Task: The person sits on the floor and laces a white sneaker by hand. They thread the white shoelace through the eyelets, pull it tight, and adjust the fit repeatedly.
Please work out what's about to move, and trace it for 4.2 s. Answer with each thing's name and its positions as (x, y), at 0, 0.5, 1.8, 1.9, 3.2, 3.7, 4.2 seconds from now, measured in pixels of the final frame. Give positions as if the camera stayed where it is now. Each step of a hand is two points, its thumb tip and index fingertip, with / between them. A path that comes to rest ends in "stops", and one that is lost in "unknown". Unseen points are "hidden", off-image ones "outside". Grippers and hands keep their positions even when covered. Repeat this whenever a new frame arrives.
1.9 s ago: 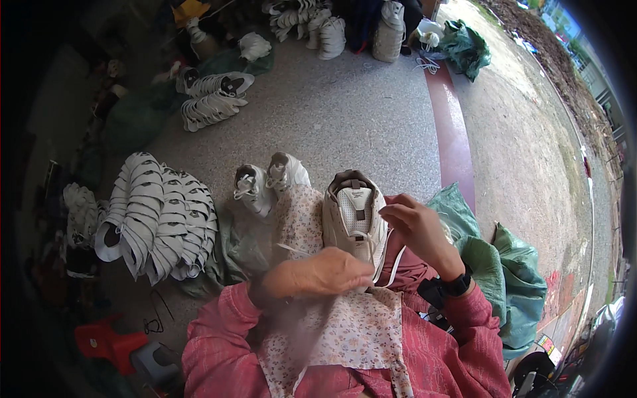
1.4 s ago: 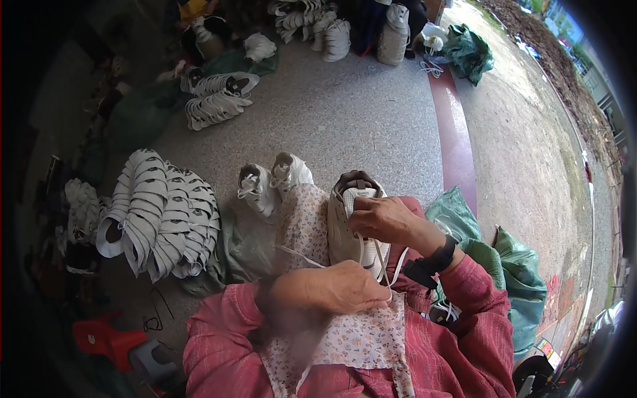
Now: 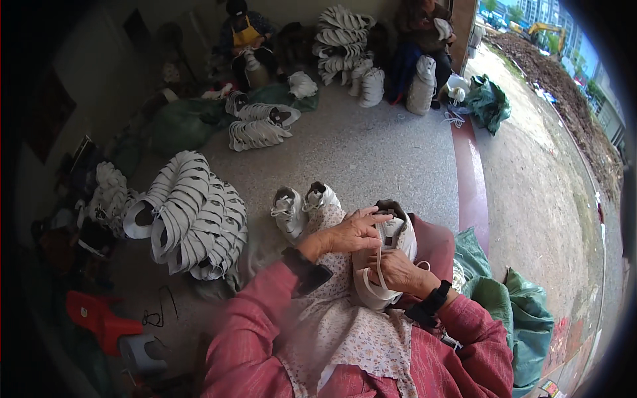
white sneaker: (383, 251) (378, 261) (375, 264) (374, 261) (376, 256) stops
white shoelace: (380, 269) (372, 263) (377, 261) (377, 259) (394, 285) (399, 264) (379, 265)
left hand: (376, 249)/(373, 249) (362, 238)/(368, 247) (364, 237)/(363, 248) (360, 231)/(359, 243) (370, 230)/(369, 226) (367, 266)/(366, 255) (361, 263)/(352, 269)
right hand: (367, 272)/(359, 272) (370, 260)/(368, 264) (403, 215)/(392, 222) (411, 217)/(399, 228) (511, 277)/(505, 276) (474, 244)/(466, 246) (399, 265)/(397, 266)

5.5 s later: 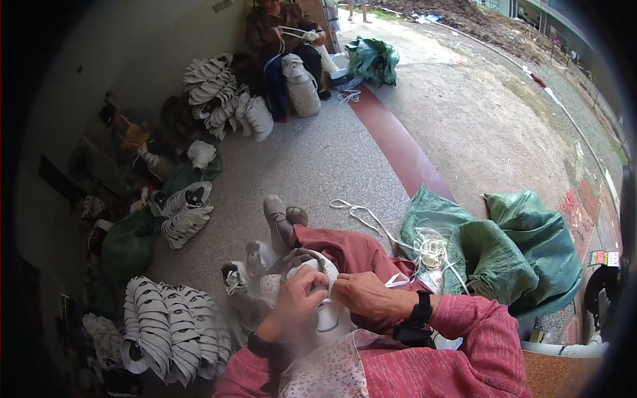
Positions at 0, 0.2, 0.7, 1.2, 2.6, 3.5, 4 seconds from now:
white shoelace: (343, 287) (345, 301) (351, 304) (354, 302) (309, 298) (312, 296) (322, 298)
left hand: (327, 292)/(326, 285) (328, 292)/(328, 285) (329, 295)/(330, 287) (326, 295)/(327, 290) (308, 320)/(300, 312) (310, 302)/(308, 286) (316, 295)/(309, 290)
right hand: (338, 299)/(340, 293) (343, 293)/(337, 273) (345, 290)/(326, 280) (337, 288)/(329, 279) (336, 294)/(329, 288) (337, 304)/(333, 298) (328, 285)/(343, 295)

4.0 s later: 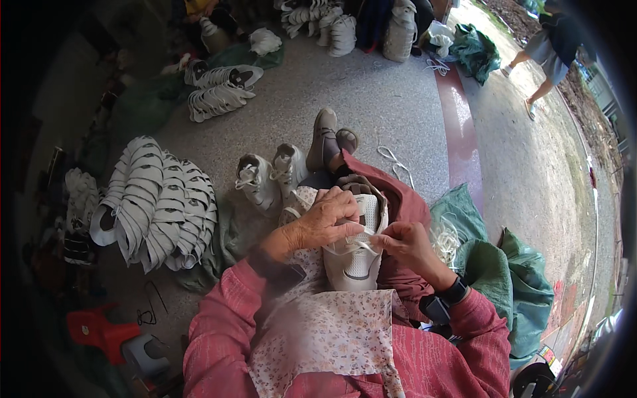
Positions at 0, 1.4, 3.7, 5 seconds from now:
white shoelace: (362, 241) (366, 239) (335, 222) (279, 233)
left hand: (360, 234)/(352, 225) (349, 247)/(352, 228) (300, 194)/(303, 206) (97, 196)/(95, 198)
right hand: (377, 231)/(382, 247) (401, 235)/(391, 239) (357, 220)/(363, 213) (388, 235)/(377, 226)

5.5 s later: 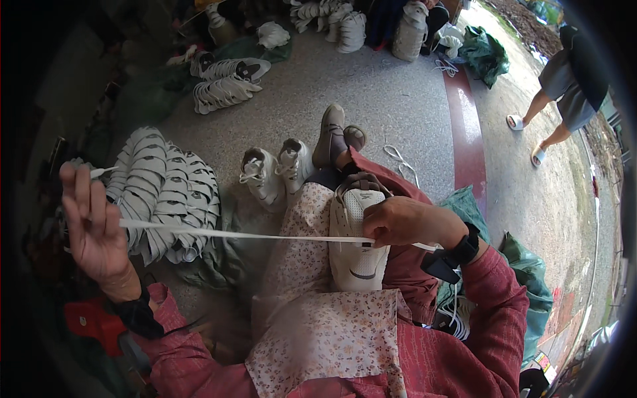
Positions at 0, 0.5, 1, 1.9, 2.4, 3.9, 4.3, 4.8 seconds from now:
white shoelace: (289, 238) (283, 235) (333, 245) (341, 239) (343, 246) (383, 224) (391, 230) (401, 221)
left hand: (67, 199)/(72, 172) (113, 193)/(121, 181) (311, 221)/(319, 221) (350, 242)/(344, 243) (352, 241)/(359, 215) (365, 249)/(358, 240) (368, 236)/(367, 230) (398, 195)/(405, 191)
right hand: (378, 242)/(377, 236) (365, 240)/(366, 235) (363, 232)/(364, 230) (363, 234)/(358, 228) (373, 240)/(366, 229) (476, 136)/(480, 144) (542, 170)/(545, 175) (576, 196)/(573, 177)

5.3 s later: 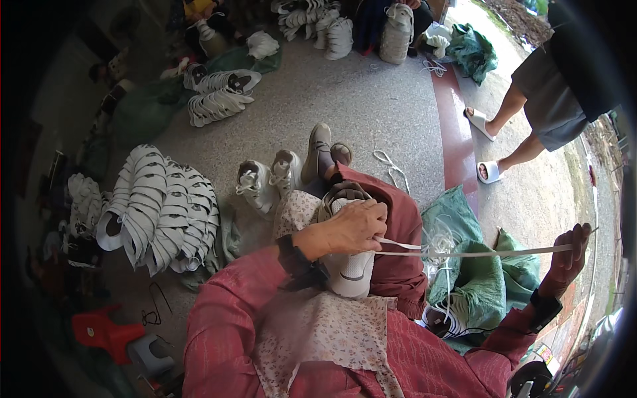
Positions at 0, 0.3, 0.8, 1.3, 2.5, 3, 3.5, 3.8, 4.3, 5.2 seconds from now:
white shoelace: (408, 252) (370, 231) (352, 234) (358, 234) (353, 236) (353, 236) (374, 240) (376, 240) (359, 279) (355, 234)
left hand: (381, 245)/(378, 235) (287, 182)/(287, 195) (219, 237)/(222, 239) (329, 245)/(330, 237) (364, 220)/(369, 222) (365, 220)/(369, 221) (354, 240)/(347, 229) (362, 256)/(354, 245) (378, 367)/(369, 354) (268, 215)/(268, 207)
right hand: (584, 236)/(583, 231) (567, 223)/(568, 214) (502, 205)/(498, 198) (397, 220)/(393, 218) (385, 230)/(380, 238) (385, 230)/(380, 238) (406, 221)/(403, 220) (419, 209)/(415, 202) (351, 253)/(338, 250) (493, 219)/(487, 215)

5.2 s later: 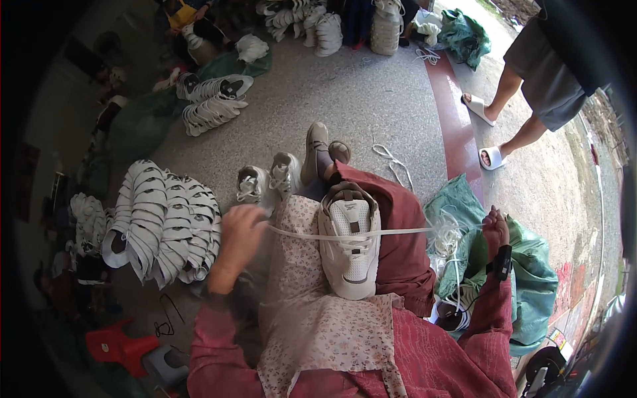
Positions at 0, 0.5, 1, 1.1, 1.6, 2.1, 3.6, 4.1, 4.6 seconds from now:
white shoelace: (353, 236) (362, 237) (366, 241) (370, 243) (374, 243) (319, 210) (354, 242) (358, 238) (350, 239)
left hand: (262, 227)/(262, 219) (361, 229)/(362, 223) (364, 234)/(365, 228) (363, 233)/(363, 226) (364, 235)/(364, 230) (192, 151)/(191, 151) (362, 229)/(346, 230) (359, 222)/(349, 229) (321, 185)/(314, 201)
right hand: (493, 205)/(487, 201) (391, 232)/(387, 233) (383, 236)/(380, 243) (383, 236)/(380, 243) (377, 235)/(373, 216) (373, 231)/(371, 216) (384, 222)/(383, 236) (392, 227)/(386, 226) (385, 232)/(377, 234)

